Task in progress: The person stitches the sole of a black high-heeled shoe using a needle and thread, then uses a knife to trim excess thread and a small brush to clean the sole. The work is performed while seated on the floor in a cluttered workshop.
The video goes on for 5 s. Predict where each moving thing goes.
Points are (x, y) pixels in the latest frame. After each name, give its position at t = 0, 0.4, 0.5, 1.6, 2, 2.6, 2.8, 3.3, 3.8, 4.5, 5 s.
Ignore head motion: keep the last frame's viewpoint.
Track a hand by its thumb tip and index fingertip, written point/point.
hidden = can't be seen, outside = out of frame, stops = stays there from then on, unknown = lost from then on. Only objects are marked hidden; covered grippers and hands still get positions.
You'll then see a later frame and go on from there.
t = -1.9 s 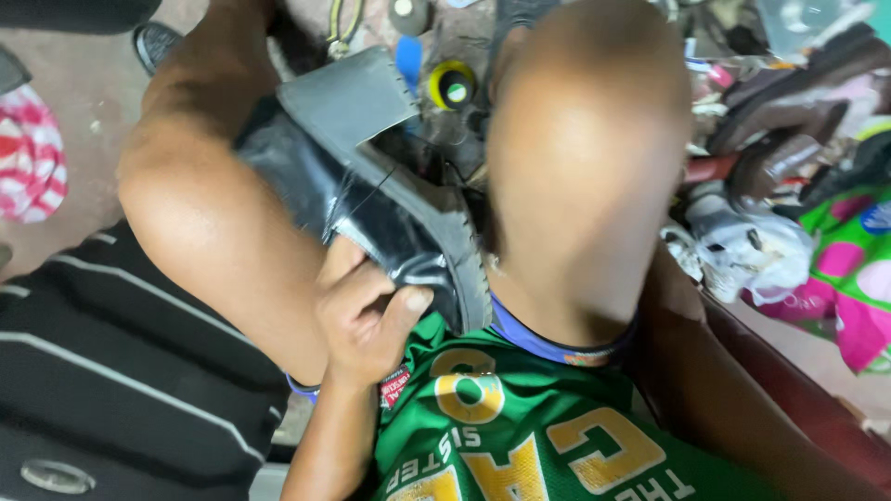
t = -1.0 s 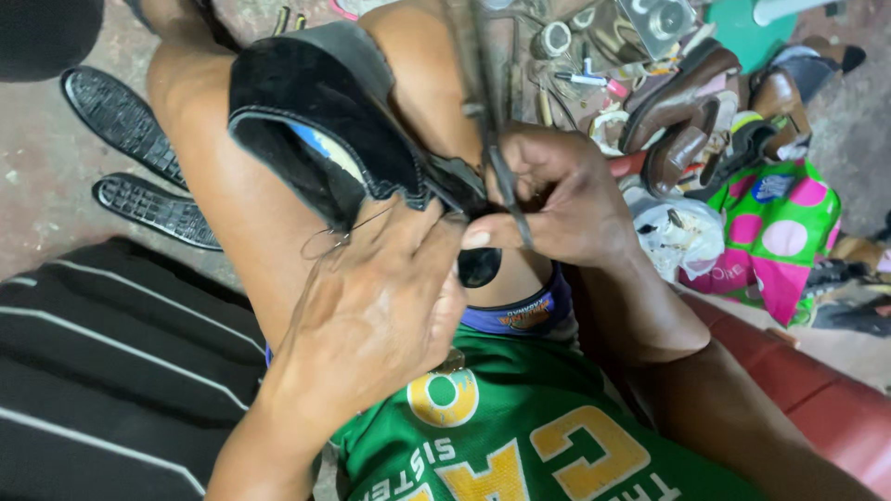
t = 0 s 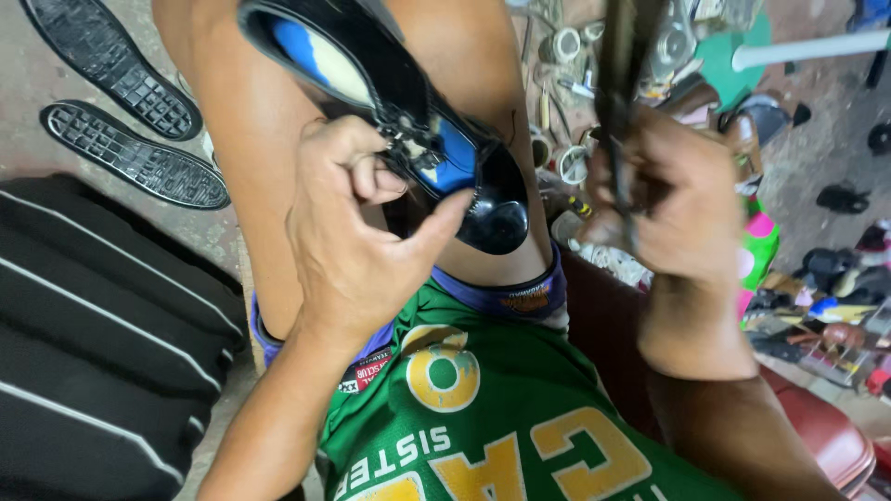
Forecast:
black high-heeled shoe: (390, 111) (379, 102) (381, 108) (469, 102) (479, 98) (480, 106) (389, 101) (338, 83) (408, 68) (407, 61) (395, 86)
large metal scissors: (617, 118) (567, 177) (593, 149) (667, 177) (665, 180) (679, 176) (743, 148) (520, 102) (532, 117) (534, 130) (568, 250)
left hand: (465, 189)/(372, 135) (446, 199)/(350, 119) (452, 204)/(395, 155) (519, 201)/(488, 187) (515, 202)/(479, 193) (499, 191)/(466, 177) (456, 181)/(419, 145) (388, 162)/(371, 119) (350, 169)/(348, 120) (492, 216)/(492, 167) (423, 185)/(424, 202)
right hand: (582, 203)/(621, 176) (616, 292)/(665, 230) (619, 284)/(679, 234) (769, 243)/(751, 186) (802, 264)/(757, 190) (820, 258)/(795, 191) (833, 197)/(807, 146) (489, 221)/(469, 123) (455, 244)/(504, 109) (481, 231)/(508, 94) (688, 346)/(560, 327)

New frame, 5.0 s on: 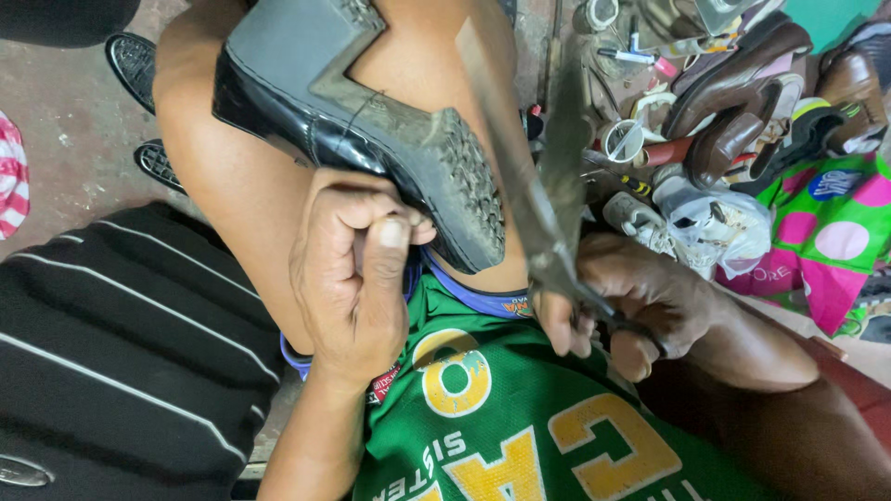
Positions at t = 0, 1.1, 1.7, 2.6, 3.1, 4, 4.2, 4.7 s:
black high-heeled shoe: (355, 125) (334, 120) (336, 123) (322, 140) (318, 83) (358, 47) (364, 51) (393, 20)
large metal scissors: (554, 257) (503, 326) (472, 314) (566, 67) (571, 99) hidden hidden hidden
left hand: (392, 212)/(400, 226) (359, 220)/(378, 228) (360, 222)/(382, 227) (367, 233)/(337, 177) (329, 126)/(310, 161) (410, 120)/(403, 149) (418, 121)/(410, 139) (460, 138)/(426, 68)
right hand: (676, 354)/(559, 335) (629, 397)/(596, 418) (569, 393)/(561, 414) (563, 101)/(561, 130) (554, 119)/(573, 134) (559, 140)/(568, 140) (561, 141)/(568, 141) (593, 93)/(596, 87)

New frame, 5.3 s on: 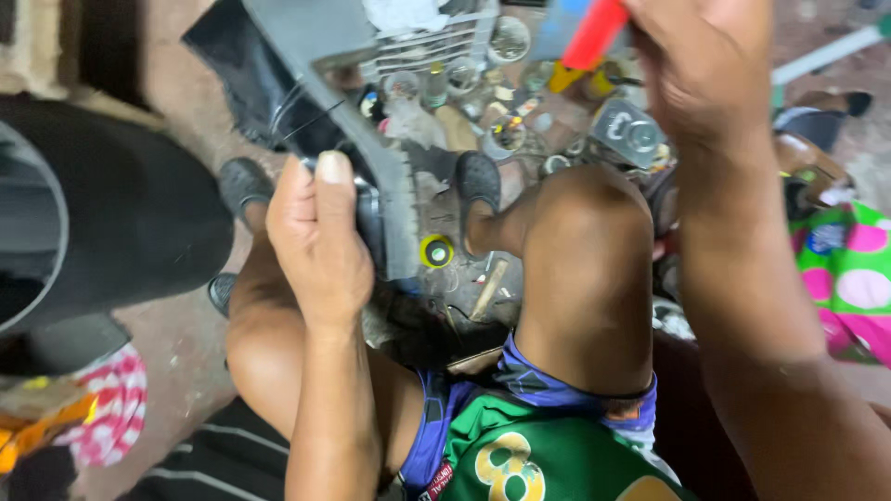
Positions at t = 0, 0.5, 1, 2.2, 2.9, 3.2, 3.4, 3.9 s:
black high-heeled shoe: (317, 111) (297, 148) (299, 125) (317, 174) (242, 205) (240, 207) (245, 211) (280, 61)
red lighter: (596, 33) (480, 145) (445, 164) (441, 140) (386, 166) (389, 164) (393, 164) (431, 55)
left hand: (334, 166)/(359, 161) (323, 171)/(347, 170) (350, 186)/(368, 170) (454, 229)/(428, 210) (396, 179)/(370, 177) (390, 175)/(367, 172) (389, 173)/(369, 171) (368, 65)/(331, 98)
right hand: outside/(628, 13) (490, 144)/(478, 127) (414, 213)/(396, 146) (421, 161)/(401, 135) (380, 140)/(398, 175) (390, 148)/(401, 182) (397, 141)/(394, 181) (395, 17)/(394, 51)

